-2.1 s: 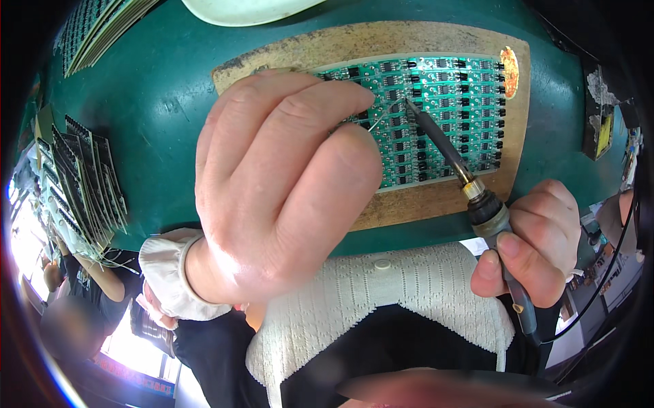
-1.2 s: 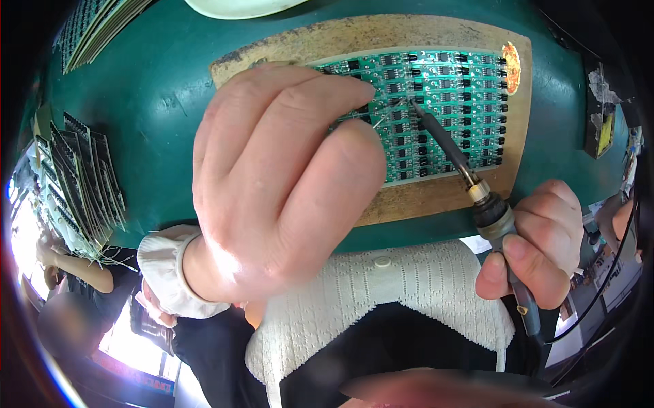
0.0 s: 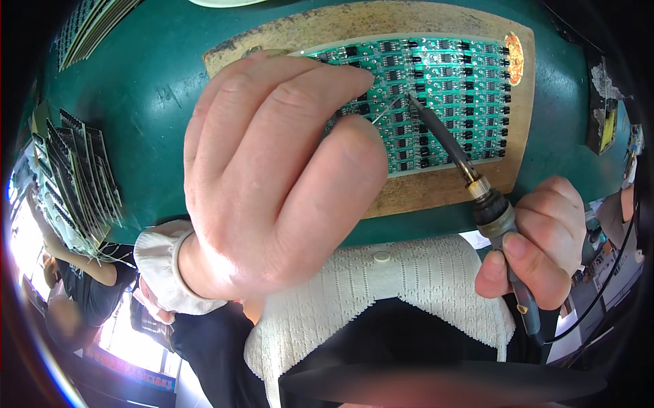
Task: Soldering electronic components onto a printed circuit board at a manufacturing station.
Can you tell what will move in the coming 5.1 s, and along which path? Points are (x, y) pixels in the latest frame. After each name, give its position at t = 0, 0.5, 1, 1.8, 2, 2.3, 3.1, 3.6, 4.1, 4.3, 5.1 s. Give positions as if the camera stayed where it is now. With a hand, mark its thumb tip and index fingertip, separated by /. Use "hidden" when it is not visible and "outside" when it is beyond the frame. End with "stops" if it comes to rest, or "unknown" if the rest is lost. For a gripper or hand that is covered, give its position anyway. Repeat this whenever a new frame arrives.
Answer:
soldering iron: (488, 204) (491, 209) (487, 214) (481, 212) (482, 213) (486, 222) (485, 221) (478, 216) (484, 226) (478, 224) (472, 227)
solder wire: (381, 115) (391, 122) (392, 125) (388, 127) (390, 127) (390, 130) (395, 124) (391, 122) (395, 133) (394, 127) (399, 128)
left hand: (335, 123)/(344, 122) (354, 133)/(366, 129) (352, 134)/(368, 131) (348, 139)/(362, 137) (349, 136)/(365, 137) (348, 140)/(360, 137) (351, 135)/(366, 132) (351, 134)/(366, 130) (352, 140)/(366, 134) stops
right hand: (486, 260)/(521, 240) (487, 266)/(520, 245) (486, 268)/(514, 254) (478, 266)/(508, 251) (479, 268)/(507, 252) (482, 276)/(509, 260) (478, 273)/(502, 257) (476, 264)/(500, 254) (479, 266)/(499, 262) (477, 267)/(496, 262) (471, 268)/(485, 267)

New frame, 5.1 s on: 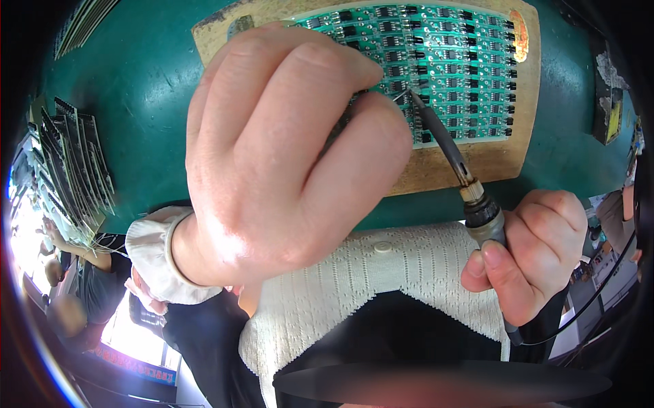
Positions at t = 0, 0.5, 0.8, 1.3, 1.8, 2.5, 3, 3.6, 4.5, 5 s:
soldering iron: (479, 208) (476, 210) (478, 216) (477, 217) (476, 217) (627, 197) (637, 178) (527, 164) (494, 218) (487, 219)
solder wire: (399, 97) (398, 114) (397, 107) (400, 107) (398, 110) (283, 89) (399, 162) (483, 233) (420, 144) (423, 146)
wooden clipboard with green circuit board panel: (393, 71) (393, 71) (393, 71) (393, 71) (393, 71) (390, 81) (407, 69) stops
left hand: (350, 110)/(361, 103) (347, 128)/(366, 121) (352, 120)/(371, 112) (354, 119)/(378, 110) (351, 122)/(374, 113) (260, 104)/(254, 108) (374, 218)/(391, 222) (437, 229)/(458, 231) (378, 160)/(391, 169) (383, 158)/(395, 168)
right hand: (479, 252)/(495, 251) (477, 250)/(490, 253) (476, 260)/(492, 258) (481, 254)/(492, 260) (481, 255)/(490, 260) (614, 212)/(633, 220) unknown

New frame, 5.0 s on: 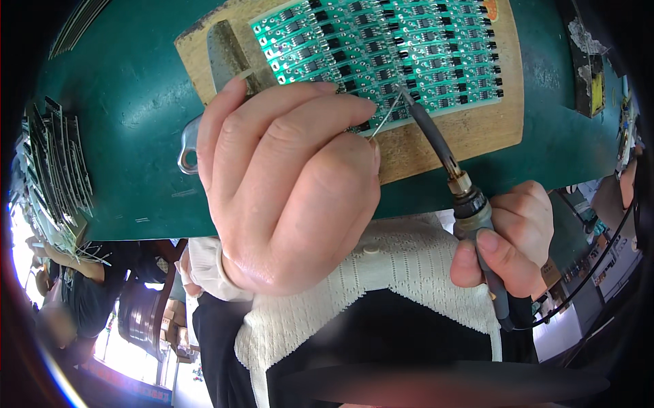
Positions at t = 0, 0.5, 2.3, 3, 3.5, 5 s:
soldering iron: (468, 202) (465, 206) (469, 224) (466, 221) (496, 158) (427, 123)
solder wire: (382, 121) (380, 120) (391, 130) (388, 129) (428, 202) (276, 47)
left hand: (341, 140)/(350, 145) (342, 137)/(352, 142) (352, 140)/(357, 139) (348, 140)/(357, 138) (380, 194)/(384, 202) (239, 85)/(227, 85)
right hand: (459, 234)/(489, 235) (460, 237)/(488, 238) (451, 274)/(489, 253) (451, 267)/(485, 248) (446, 231)/(497, 197) (440, 200)/(475, 152)

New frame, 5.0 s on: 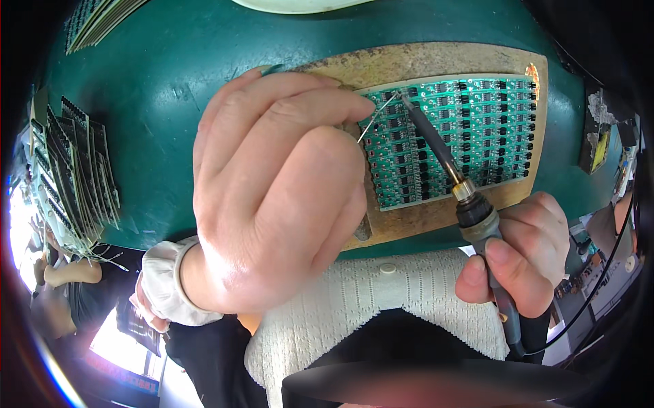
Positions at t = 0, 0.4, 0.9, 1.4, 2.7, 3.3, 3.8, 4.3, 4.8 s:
soldering iron: (473, 209) (470, 215) (477, 220) (472, 224) (470, 215) (485, 209) stops
solder wire: (370, 124) (371, 127) (375, 132) (379, 132) hidden (387, 125) (388, 127) (390, 127) (395, 132)
right hand: (469, 259)/(502, 245) (467, 265)/(499, 252) (468, 264)/(495, 252) (465, 270)/(493, 260) (461, 263)/(491, 247) (490, 265)/(517, 240) (488, 269)/(516, 244) (483, 264)/(511, 242) (484, 262)/(512, 242)

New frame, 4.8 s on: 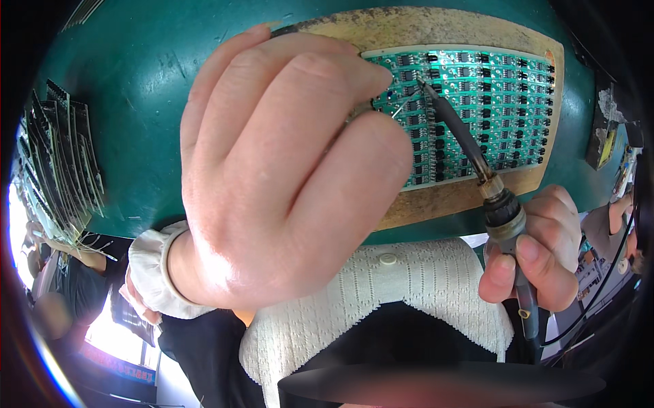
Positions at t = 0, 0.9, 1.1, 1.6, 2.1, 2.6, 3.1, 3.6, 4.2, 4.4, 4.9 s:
soldering iron: (501, 207) (499, 217) (500, 219) (497, 219) (501, 227) (499, 226) (500, 225) (500, 228) (508, 228) (523, 231) (634, 206)
solder wire: (399, 110) (406, 108) (402, 107) (401, 108) (405, 115) (403, 114) (407, 106) (403, 109) (401, 108) (410, 106) (375, 149)
wooden clipboard with green circuit board panel: (450, 113) (450, 113) (450, 113) (450, 113) (450, 113) (450, 113) (450, 113) (450, 113) (450, 113) (450, 113) (473, 130)
left hand: (349, 130)/(360, 130) (354, 127)/(367, 127) (349, 127)/(360, 127) (346, 129)/(355, 129) (347, 132)/(357, 128) (346, 137)/(355, 128) (347, 127)/(357, 122) (345, 126)/(357, 121) (347, 129)/(357, 120) (348, 124)/(360, 122) (329, 165)/(340, 162)
right hand: (498, 268)/(534, 248) (494, 278)/(526, 253) (492, 277)/(524, 256) (490, 278)/(522, 258) (493, 288)/(526, 264) (492, 291)/(524, 268) (490, 301)/(527, 267) (490, 304)/(527, 268) (502, 297)/(535, 267) (513, 298)/(551, 270) (629, 201)/(636, 209)

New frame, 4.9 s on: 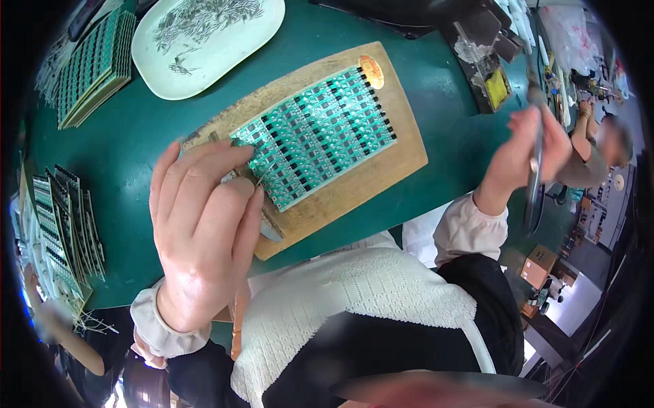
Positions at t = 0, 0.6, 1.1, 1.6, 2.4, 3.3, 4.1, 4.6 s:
soldering iron: (535, 107) (415, 163) (398, 173) (360, 206) (349, 209) (353, 211) (367, 213) (365, 212)
solder wire: (262, 177) (376, 222) (310, 195) (270, 178) (272, 174) (277, 174) (285, 169) (283, 174)
left hand: (243, 196)/(241, 188) (340, 237)/(341, 238) (273, 217)/(276, 215) (252, 197)/(253, 196) (253, 194)/(254, 193) (256, 194)/(258, 189) (264, 189)/(264, 186) (265, 189)/(267, 191)
right hand: (526, 108)/(541, 108) (421, 211)/(467, 165) (400, 221)/(423, 184) (369, 238)/(383, 221) (360, 243)/(367, 224) (366, 243)/(372, 225) (377, 247)/(384, 228) (375, 247)/(384, 228)

